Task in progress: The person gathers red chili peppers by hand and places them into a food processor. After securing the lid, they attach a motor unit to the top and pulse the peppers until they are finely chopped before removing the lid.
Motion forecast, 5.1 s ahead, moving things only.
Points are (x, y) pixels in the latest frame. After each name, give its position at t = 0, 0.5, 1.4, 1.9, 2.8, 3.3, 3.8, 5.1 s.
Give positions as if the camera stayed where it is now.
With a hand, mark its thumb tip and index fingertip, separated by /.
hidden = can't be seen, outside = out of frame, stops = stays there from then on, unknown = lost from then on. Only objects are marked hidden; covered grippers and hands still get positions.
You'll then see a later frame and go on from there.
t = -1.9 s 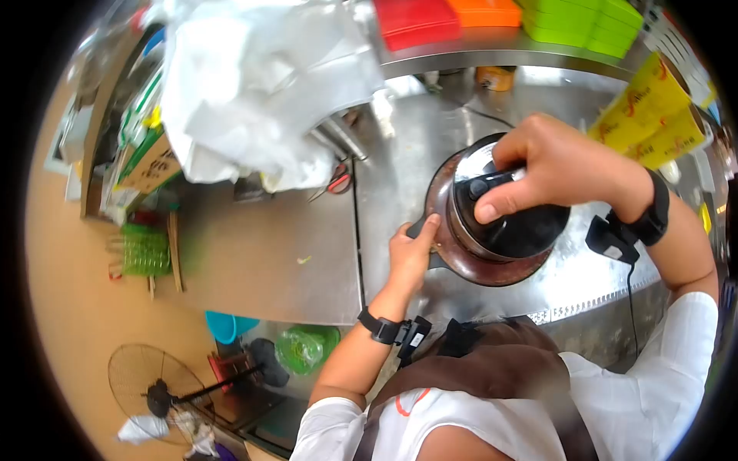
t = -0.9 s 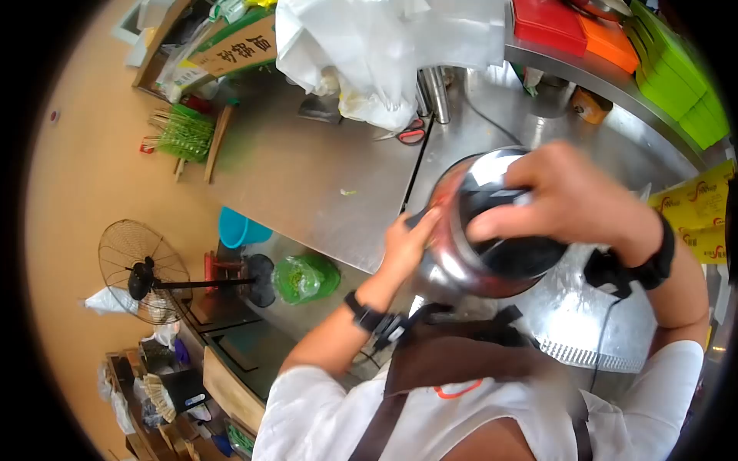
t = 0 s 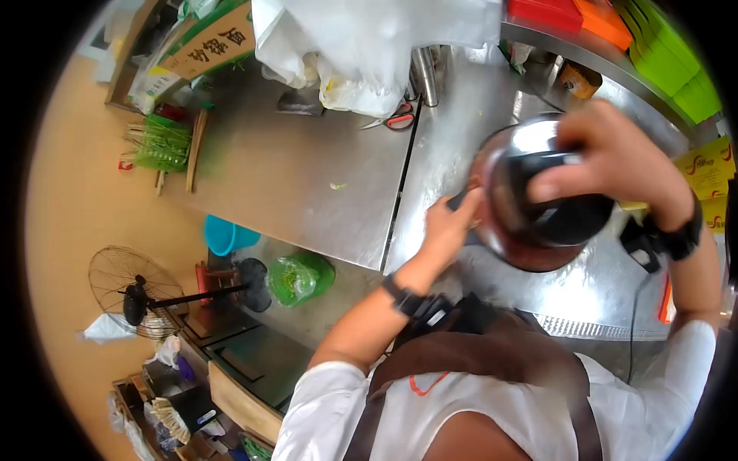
black and steel motor unit: (550, 184) (579, 191) (539, 220) (546, 201) (575, 177) (514, 213) (533, 221) (507, 242)
clear round processor lid: (507, 219) (537, 217) (501, 263) (524, 252) (499, 210) (469, 255) (494, 262) (464, 271)
food processor bowl with handles: (505, 225) (539, 223) (495, 271) (511, 260) (497, 219) (471, 263) (491, 268) (460, 277)
left hand: (477, 194)/(468, 204) (513, 176)/(500, 185) (427, 209)/(421, 196) (444, 200)/(437, 200) (473, 181)/(461, 188) (427, 217)/(420, 225) (450, 215)/(443, 219) (400, 220)/(390, 206)
right hand: (540, 197)/(582, 167) (593, 179)/(627, 181) (525, 211)/(544, 179) (518, 192)/(537, 161) (565, 192)/(588, 168) (500, 231)/(540, 186) (516, 226)/(545, 188) (485, 239)/(506, 195)

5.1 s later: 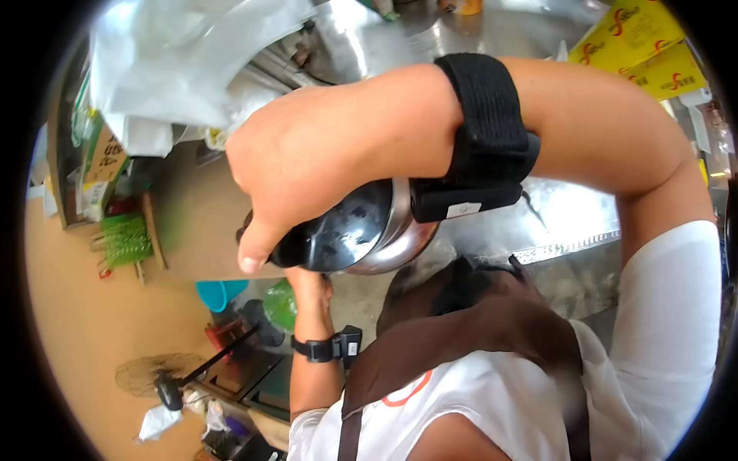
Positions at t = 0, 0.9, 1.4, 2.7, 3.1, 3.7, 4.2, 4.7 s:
black and steel motor unit: (334, 228) (470, 126) (428, 152) (244, 204) (451, 15) (462, 63) stops
clear round processor lid: (398, 244) (452, 192) (432, 210) (386, 185) (386, 185) (387, 184) (384, 185) (313, 179)
food processor bowl with handles: (394, 254) (448, 201) (428, 217) (397, 189) (392, 183) stops
left hand: (310, 225)/(303, 214) (383, 154)/(386, 157) (348, 178)/(347, 174) (312, 206)/(319, 212) (318, 206)/(297, 203) (345, 193)/(305, 193) (332, 188)/(302, 194) (272, 196)/(272, 210)
right hand: (279, 246)/(329, 174) (378, 128)/(472, 108) (347, 179)/(417, 124) (99, 58)/(271, 12) unknown

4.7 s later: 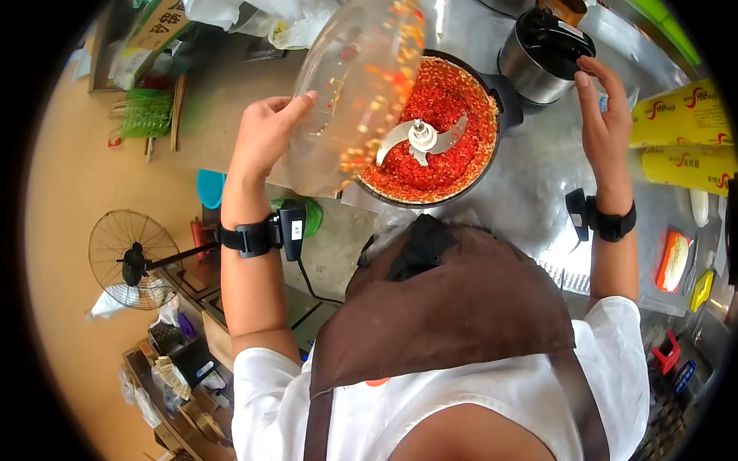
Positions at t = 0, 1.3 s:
clear round processor lid: (355, 95) (404, 107)
left hand: (309, 93)/(303, 110) (273, 179)/(284, 161)
right hand: (577, 76)/(583, 60) (363, 201)/(372, 168)

